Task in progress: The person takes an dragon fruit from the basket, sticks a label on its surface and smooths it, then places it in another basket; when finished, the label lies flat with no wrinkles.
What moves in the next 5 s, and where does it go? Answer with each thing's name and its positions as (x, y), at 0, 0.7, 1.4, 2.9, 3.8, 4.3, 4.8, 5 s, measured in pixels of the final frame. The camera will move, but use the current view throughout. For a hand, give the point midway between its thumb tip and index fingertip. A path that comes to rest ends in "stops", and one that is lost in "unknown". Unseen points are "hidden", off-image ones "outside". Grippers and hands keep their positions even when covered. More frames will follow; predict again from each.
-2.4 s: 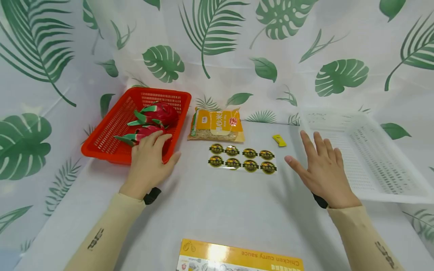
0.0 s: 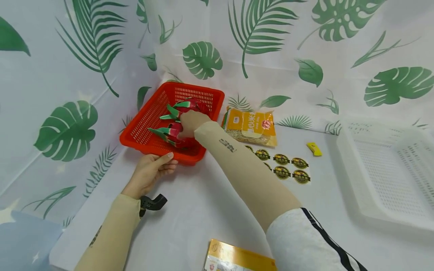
red dragon fruit with green tips: (179, 135) (178, 135) (179, 135) (189, 128) (241, 163) (264, 179) (282, 198) (291, 205)
right hand: (189, 134) (185, 136) (186, 134) (203, 133) (251, 166) (274, 183) (292, 201) (301, 210)

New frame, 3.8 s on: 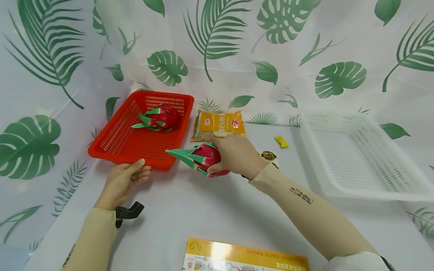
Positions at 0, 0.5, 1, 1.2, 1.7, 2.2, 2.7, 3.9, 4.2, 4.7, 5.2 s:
red dragon fruit with green tips: (205, 160) (228, 172) (245, 188) (253, 194) (258, 199) (255, 200) (260, 203) stops
left hand: (155, 163) (154, 162) (154, 162) (154, 162) (155, 161) (161, 166) (204, 172) (226, 153) stops
right hand: (217, 162) (240, 176) (257, 190) (266, 197) (272, 200) (269, 197) (273, 187) (255, 149) (246, 147) (236, 146) (233, 146)

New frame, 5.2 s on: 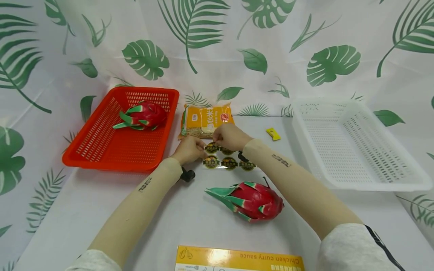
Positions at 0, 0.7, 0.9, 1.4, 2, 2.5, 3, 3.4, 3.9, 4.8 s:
black and gold oval sticker: (212, 148) (224, 151) (228, 154) (249, 169) (272, 184) (276, 195) stops
left hand: (214, 153) (213, 146) (223, 145) (249, 174) (271, 188) (271, 194) (269, 194) (270, 195) (269, 196) (268, 202)
right hand: (223, 143) (235, 148) (240, 152) (260, 166) (286, 185) (287, 195) (285, 197) (284, 195) (283, 195) (284, 201)

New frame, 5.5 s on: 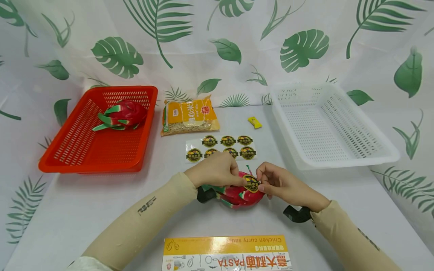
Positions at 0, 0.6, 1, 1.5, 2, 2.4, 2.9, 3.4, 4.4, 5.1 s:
red dragon fruit with green tips: (239, 190) (239, 190) (239, 188) (239, 188) (241, 186) (252, 163) (284, 129) (314, 116) (328, 128) (323, 122)
black and gold oval sticker: (252, 184) (252, 184) (250, 184) (250, 184) (252, 180) (261, 155) (294, 118) (327, 108) (339, 121) (333, 112)
left hand: (246, 186) (249, 179) (251, 184) (250, 188) (253, 186) (263, 162) (295, 126) (324, 114) (337, 131) (330, 123)
right hand: (266, 184) (266, 183) (286, 174) (318, 171) (358, 161) (355, 164) stops

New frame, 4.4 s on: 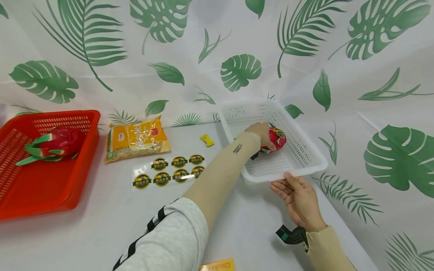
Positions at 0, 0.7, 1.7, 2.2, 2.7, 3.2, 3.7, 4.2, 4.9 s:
black and gold oval sticker: (278, 132) (273, 125) (272, 125) (269, 125) (269, 125) (269, 125) (269, 125) hidden hidden
left hand: (277, 141) (272, 135) (269, 129) (259, 123) (202, 145) (134, 178) (83, 206) (44, 207) (43, 203)
right hand: (291, 173) (291, 174) (290, 173) (275, 184) (260, 185) (249, 181) (234, 174) (192, 161) (88, 142)

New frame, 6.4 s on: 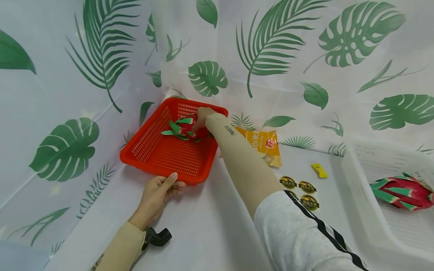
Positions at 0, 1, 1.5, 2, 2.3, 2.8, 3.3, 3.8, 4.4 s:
red dragon fruit with green tips: (191, 127) (189, 128) (191, 129) (193, 126) (196, 124) (222, 140) (266, 180) (288, 225) (303, 243)
right hand: (202, 126) (199, 126) (199, 128) (204, 128) (208, 127) (236, 144) (278, 185) (301, 229) (317, 245)

